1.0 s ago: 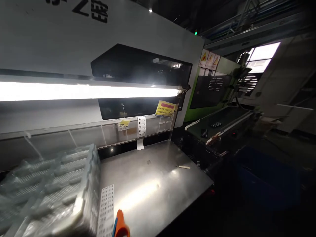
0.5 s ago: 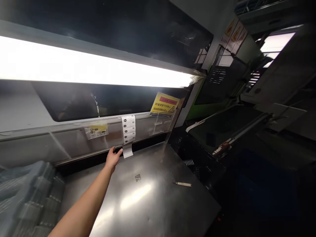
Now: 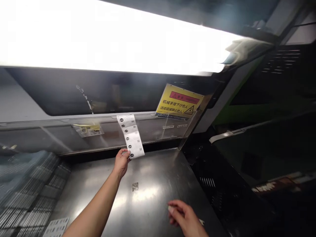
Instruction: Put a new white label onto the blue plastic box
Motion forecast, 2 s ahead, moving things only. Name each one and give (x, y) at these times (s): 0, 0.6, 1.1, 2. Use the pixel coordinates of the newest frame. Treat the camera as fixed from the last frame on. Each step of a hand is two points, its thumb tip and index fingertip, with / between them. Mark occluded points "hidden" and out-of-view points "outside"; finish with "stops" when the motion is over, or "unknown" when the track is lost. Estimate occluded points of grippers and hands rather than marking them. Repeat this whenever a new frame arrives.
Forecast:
long strip of white labels: (131, 136) (84, 167) (56, 185) (25, 203)
new white label: hidden (106, 210) (92, 215) (77, 225)
left hand: (130, 150)/(130, 150) (101, 199)/(105, 200) (84, 206)/(93, 204) (66, 209)/(77, 211)

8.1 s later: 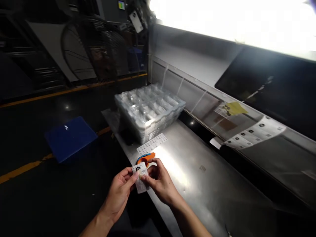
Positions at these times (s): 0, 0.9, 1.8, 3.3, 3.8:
new white label: (141, 178) (21, 176) (27, 124) (54, 135) (53, 134)
left hand: (140, 171)/(142, 172) (10, 179)/(14, 179) (18, 137)/(20, 139) (54, 135)/(53, 137) (50, 137)/(51, 137)
right hand: (141, 177)/(145, 166) (21, 172)/(24, 177) (25, 121)/(32, 124) (49, 137)/(55, 137) (47, 136)/(53, 136)

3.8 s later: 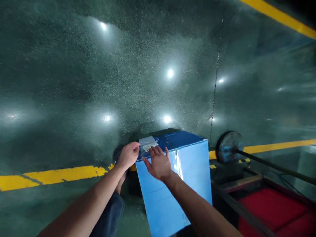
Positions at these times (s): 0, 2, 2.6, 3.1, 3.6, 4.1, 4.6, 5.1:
new white label: (150, 146) (147, 156) (152, 159) (163, 139) (148, 142) (147, 136) (153, 149) (175, 143)
left hand: (140, 147)/(141, 146) (141, 140)/(140, 143) (150, 147)/(151, 146) (152, 154)/(151, 152) (151, 163)/(150, 153) (150, 162)/(150, 154) (141, 136)/(142, 139) (159, 151)/(158, 148)
right hand: (143, 159)/(148, 150) (148, 165)/(146, 152) (154, 160)/(148, 158) (160, 141)/(157, 139) (147, 145)/(148, 144) (148, 138)/(150, 137) (156, 149)/(151, 146) (176, 144)/(174, 142)

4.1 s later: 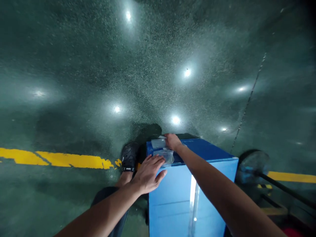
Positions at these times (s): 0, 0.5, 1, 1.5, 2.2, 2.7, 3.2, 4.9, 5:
new white label: (162, 138) (172, 156) (202, 156) (194, 149) (192, 148) (192, 148) (194, 149) (163, 141) (162, 141)
old label with clear tape: (159, 145) (162, 145) (163, 144) (168, 144) (164, 147) (164, 145) (166, 147) (158, 142) (157, 143)
left hand: (167, 172)/(167, 161) (160, 138)/(159, 141) (177, 159)/(176, 154) (171, 140)/(168, 139) (158, 147)/(155, 149) (166, 137)/(161, 135) (165, 145)/(166, 144) (176, 168)/(174, 156) (176, 168)/(174, 156)
right hand: (163, 140)/(165, 139) (177, 157)/(170, 152) (203, 158)/(200, 154) (195, 152)/(193, 145) (195, 152)/(193, 144) (194, 152)/(192, 144) (195, 153)/(195, 144) (160, 144)/(162, 143) (160, 144)/(163, 143)

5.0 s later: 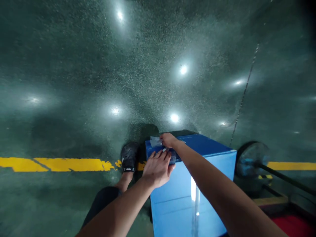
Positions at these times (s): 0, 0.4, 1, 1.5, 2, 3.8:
new white label: (160, 140) (157, 137) (179, 133) (194, 154) (199, 141) (198, 139)
blue plastic box: (190, 185) (190, 185) (190, 185) (190, 185) (188, 193) (189, 176)
old label with clear tape: (156, 142) (155, 142) (161, 145) (167, 148) (168, 146) (160, 139)
left hand: (174, 165)/(172, 154) (174, 165)/(172, 154) (164, 154)/(161, 145) (169, 163)/(169, 147) (167, 142)/(164, 148) (166, 137)/(162, 137)
right hand: (159, 142)/(161, 141) (159, 145)/(162, 143) (176, 136)/(178, 139) (190, 156)/(187, 155) (198, 143)/(198, 139) (201, 143)/(199, 137)

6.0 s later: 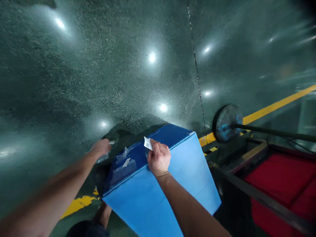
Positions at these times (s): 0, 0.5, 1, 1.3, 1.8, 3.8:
blue plastic box: (163, 180) (163, 181) (163, 184) (164, 187) (166, 189) (167, 195)
old label with clear tape: (105, 153) (126, 158) (120, 170) (114, 181) (110, 173) (85, 220)
left hand: (118, 142)/(114, 146) (132, 152)/(129, 153) unknown

